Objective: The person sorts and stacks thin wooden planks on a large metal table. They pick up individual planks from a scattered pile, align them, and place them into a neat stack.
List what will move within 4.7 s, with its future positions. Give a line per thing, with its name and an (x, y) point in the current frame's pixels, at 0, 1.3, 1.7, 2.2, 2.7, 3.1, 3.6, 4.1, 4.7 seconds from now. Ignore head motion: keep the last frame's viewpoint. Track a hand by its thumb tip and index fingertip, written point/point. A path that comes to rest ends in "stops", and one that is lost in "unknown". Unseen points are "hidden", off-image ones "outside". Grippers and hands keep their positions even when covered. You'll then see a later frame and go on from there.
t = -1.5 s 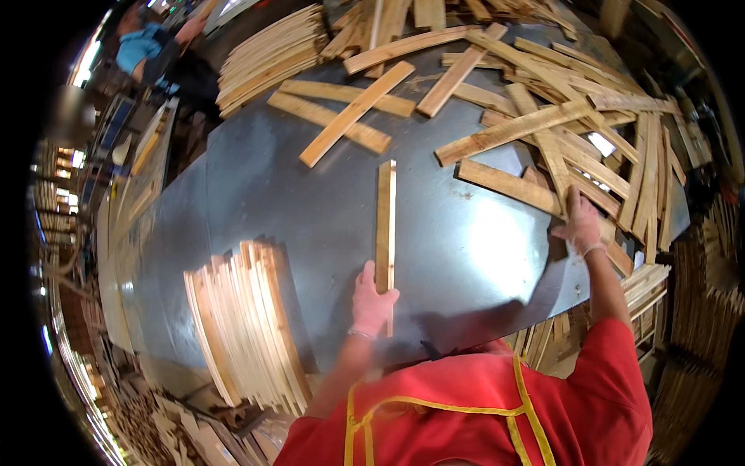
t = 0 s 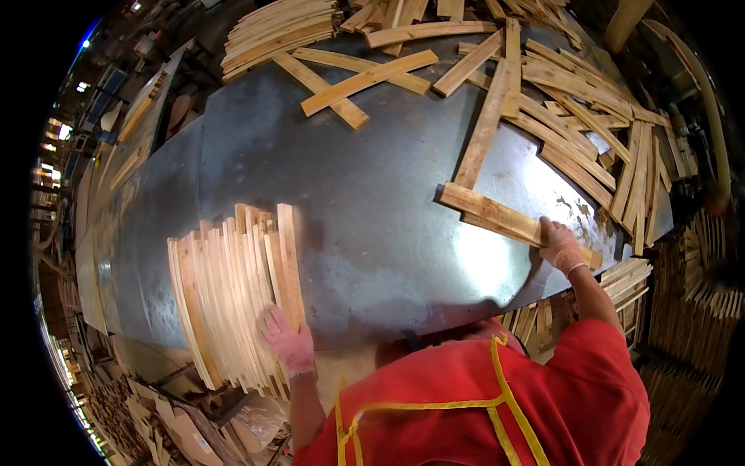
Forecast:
wooden plank: (484, 126) (413, 146) (410, 166) (387, 224) (311, 288) hidden hidden hidden hidden
wooden plank: hidden (564, 103) (568, 108) (483, 166) (335, 273) (315, 284) hidden hidden hidden
wooden plank: hidden (539, 100) (539, 100) (476, 174) (449, 197) (444, 193) (383, 229) (301, 264) hidden
pair of wooden planks: hidden hidden hidden hidden hidden hidden (554, 245) (417, 225) (322, 271)
left hand: (302, 325)/(273, 306) (374, 290)/(350, 257) (384, 253)/(356, 218) (383, 267)/(386, 252) (338, 342)/(308, 318) (324, 323)/(308, 302) (372, 293)/(361, 268) (305, 307)/(285, 290) (352, 336)/(321, 312)
right hand: (540, 251)/(539, 220) (387, 182)/(371, 166) (547, 121)/(562, 105) (488, 203)/(502, 175) (333, 282)/(349, 275) (433, 240)/(442, 215) (583, 266)/(588, 236) (411, 234)/(413, 206) (350, 311)/(347, 282)

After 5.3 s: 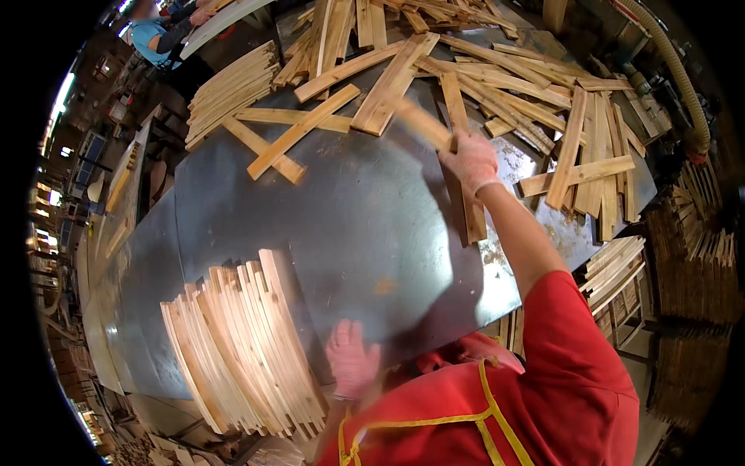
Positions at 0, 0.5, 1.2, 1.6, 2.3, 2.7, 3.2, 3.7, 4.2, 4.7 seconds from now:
wooden plank: (436, 134) (412, 256) (297, 312) hidden hidden hidden hidden hidden hidden hidden
wooden plank: (567, 146) (567, 146) (567, 146) (586, 152) (274, 331) hidden hidden hidden hidden hidden
wooden plank: hidden hidden hidden hidden (424, 250) (322, 313) (306, 319) hidden hidden hidden
wooden plank: hidden hidden (438, 105) (438, 105) (438, 105) (438, 105) (400, 122) (385, 226) (365, 268) (300, 334)
wooden plank: hidden hidden hidden hidden hidden (538, 153) (538, 153) (527, 148) (404, 263) (311, 331)
left hand: (373, 348)/(353, 323) (396, 314)/(393, 299) (323, 368)/(308, 353) (332, 358)/(323, 335) (323, 342)/(309, 328) (259, 382)/(245, 378) (265, 387)/(240, 382) (406, 301)/(366, 276) (387, 342)/(370, 324) (367, 382)/(337, 368)
right hand: (443, 162)/(458, 144) (426, 261)/(401, 250) (402, 329)/(398, 311) (566, 182)/(576, 176) (419, 279)/(413, 267) (325, 354)/(327, 339) (442, 179)/(451, 150) (490, 183)/(502, 159) (413, 282)/(420, 251) (351, 320)/(335, 288)

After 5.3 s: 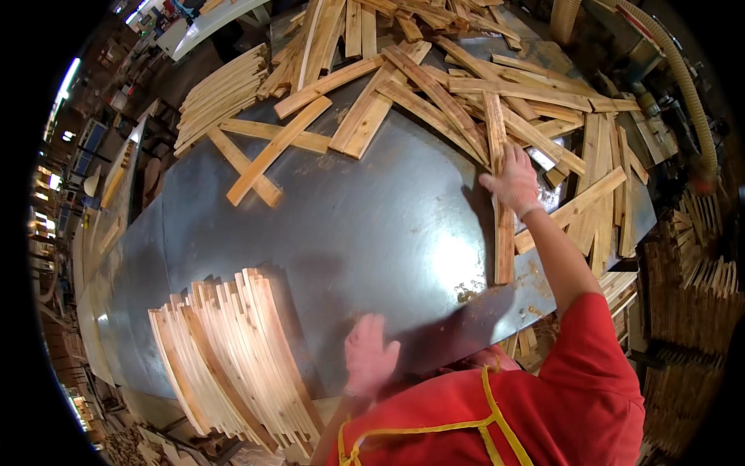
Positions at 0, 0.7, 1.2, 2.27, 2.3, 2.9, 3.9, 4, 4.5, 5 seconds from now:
wooden plank: (502, 186) (332, 338) (272, 373) hidden hidden hidden hidden hidden hidden hidden
few wooden planks: hidden (340, 194) (346, 219) (331, 320) (328, 324) (297, 347) hidden hidden hidden hidden
pair of wooden planks: hidden hidden hidden (520, 140) (520, 140) (419, 170) (410, 185) (393, 202) (341, 343) (319, 351)
long wooden plank: hidden hidden hidden hidden hidden (337, 159) (306, 184) (304, 213) (313, 350) hidden
wooden plank: hidden hidden hidden hidden hidden hidden hidden (558, 137) (558, 137) (497, 164)
left hand: (397, 347)/(379, 318) (371, 350)/(353, 333) (310, 376)/(285, 361) (370, 393)/(349, 374) (370, 398)/(346, 379) (357, 372)/(322, 351) (267, 264)/(249, 244) (280, 291)/(267, 279) (382, 398)/(361, 383) (361, 393)/(334, 376)
right hand: (484, 181)/(504, 143) (338, 316)/(348, 281) (356, 277)/(354, 250) (335, 311)/(344, 287) (330, 317)/(341, 291) (390, 195)/(387, 159) (459, 187)/(448, 160) (455, 220)/(443, 188) (362, 358)/(379, 329) (455, 219)/(468, 196)

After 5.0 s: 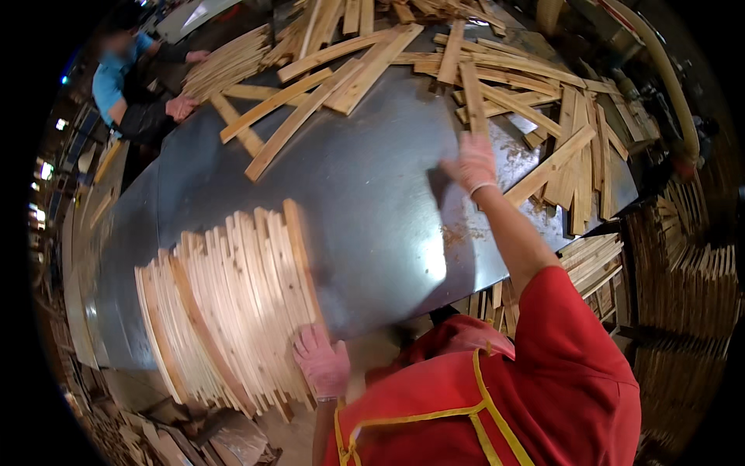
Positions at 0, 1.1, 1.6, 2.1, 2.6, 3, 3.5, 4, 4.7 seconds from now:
wooden plank: (475, 116) (373, 272) (315, 284) (315, 284) hidden hidden hidden hidden hidden
wooden plank: hidden hidden hidden (253, 267) (232, 313) hidden hidden hidden hidden
wooden plank: hidden hidden hidden (454, 85) (384, 179) (440, 206) (621, 261) hidden hidden
wooden plank: hidden hidden hidden hidden (512, 170) (512, 170) (512, 170) (502, 181) (329, 297)
left hand: (343, 345)/(316, 324) (344, 351)/(323, 336) (349, 338)/(330, 332) (267, 311)/(265, 313) (247, 347)/(233, 342) (268, 339)/(242, 322) (447, 247)/(432, 210) (484, 229)/(477, 216) (324, 387)/(304, 382)
right hand: (438, 169)/(449, 150) (372, 215)/(377, 219) (289, 200)/(286, 185) (483, 125)/(492, 111) (423, 243)/(421, 216) (459, 263)/(446, 249) (593, 279)/(593, 282) (545, 271)/(537, 273) (403, 312)/(396, 292)

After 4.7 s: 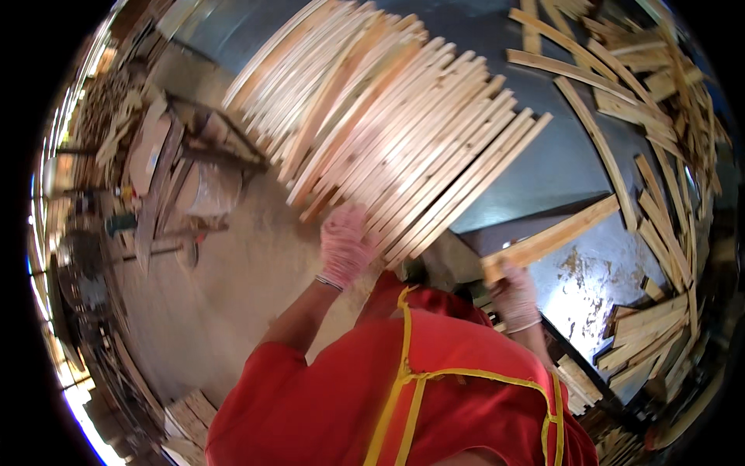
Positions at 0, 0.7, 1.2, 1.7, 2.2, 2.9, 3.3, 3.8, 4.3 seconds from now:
wooden plank: (552, 238) (517, 196) hidden hidden hidden hidden hidden hidden hidden
bundle of wooden planks: (436, 169) (480, 182) (498, 164) (534, 152) (455, 178) (464, 176) stops
wooden plank: hidden hidden hidden hidden hidden hidden (443, 176) (449, 148) (433, 148)
left hand: (374, 233)/(367, 210) (414, 237)/(409, 232) (478, 157)/(454, 134) (463, 113)/(471, 76) (395, 163)/(406, 147) (358, 238)/(364, 231) (349, 240)/(357, 240) (364, 238)/(364, 228) (363, 189)/(353, 159)
right hand: (510, 262)/(512, 244) (512, 194)/(527, 187) (520, 164)/(528, 156) (580, 129)/(589, 122) (484, 224)/(497, 195) (429, 193)/(453, 173) (417, 183)/(430, 176) (417, 167)/(449, 164) (413, 171)/(431, 152)

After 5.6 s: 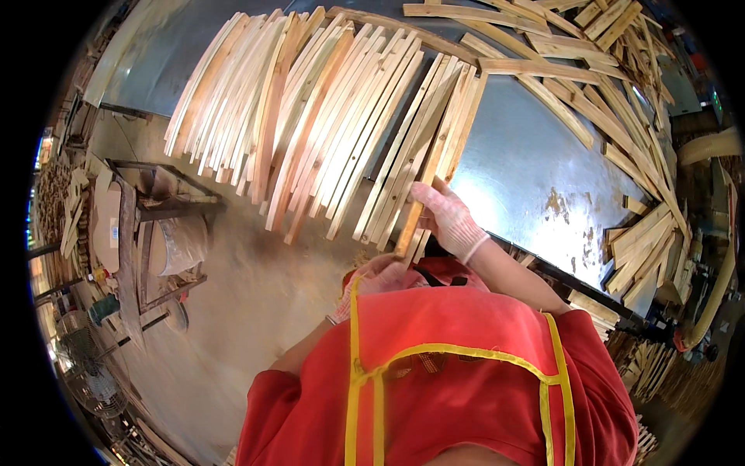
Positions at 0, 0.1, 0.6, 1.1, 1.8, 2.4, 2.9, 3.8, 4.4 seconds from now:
bundle of wooden planks: (425, 151) (425, 151) (425, 151) (425, 151) (425, 151) (425, 151) (389, 149) (302, 104) (279, 104)
wooden plank: hidden hidden (450, 167) (456, 150) hidden hidden hidden hidden hidden
left hand: (398, 266)/(402, 257) (395, 270)/(397, 257) (365, 278)/(364, 263) (305, 168)/(289, 156) (307, 163)/(281, 146) (414, 147)/(396, 130) (330, 146)/(304, 112) (234, 113)/(219, 85) (213, 168)/(194, 159)
right hand: (418, 188)/(431, 180) (420, 183)/(428, 176) (470, 205)/(468, 186) (440, 211)/(445, 183) (432, 62)/(432, 41) (486, 91)/(487, 92) (404, 168)/(428, 146) (289, 111)/(307, 99) (400, 48)/(414, 42)

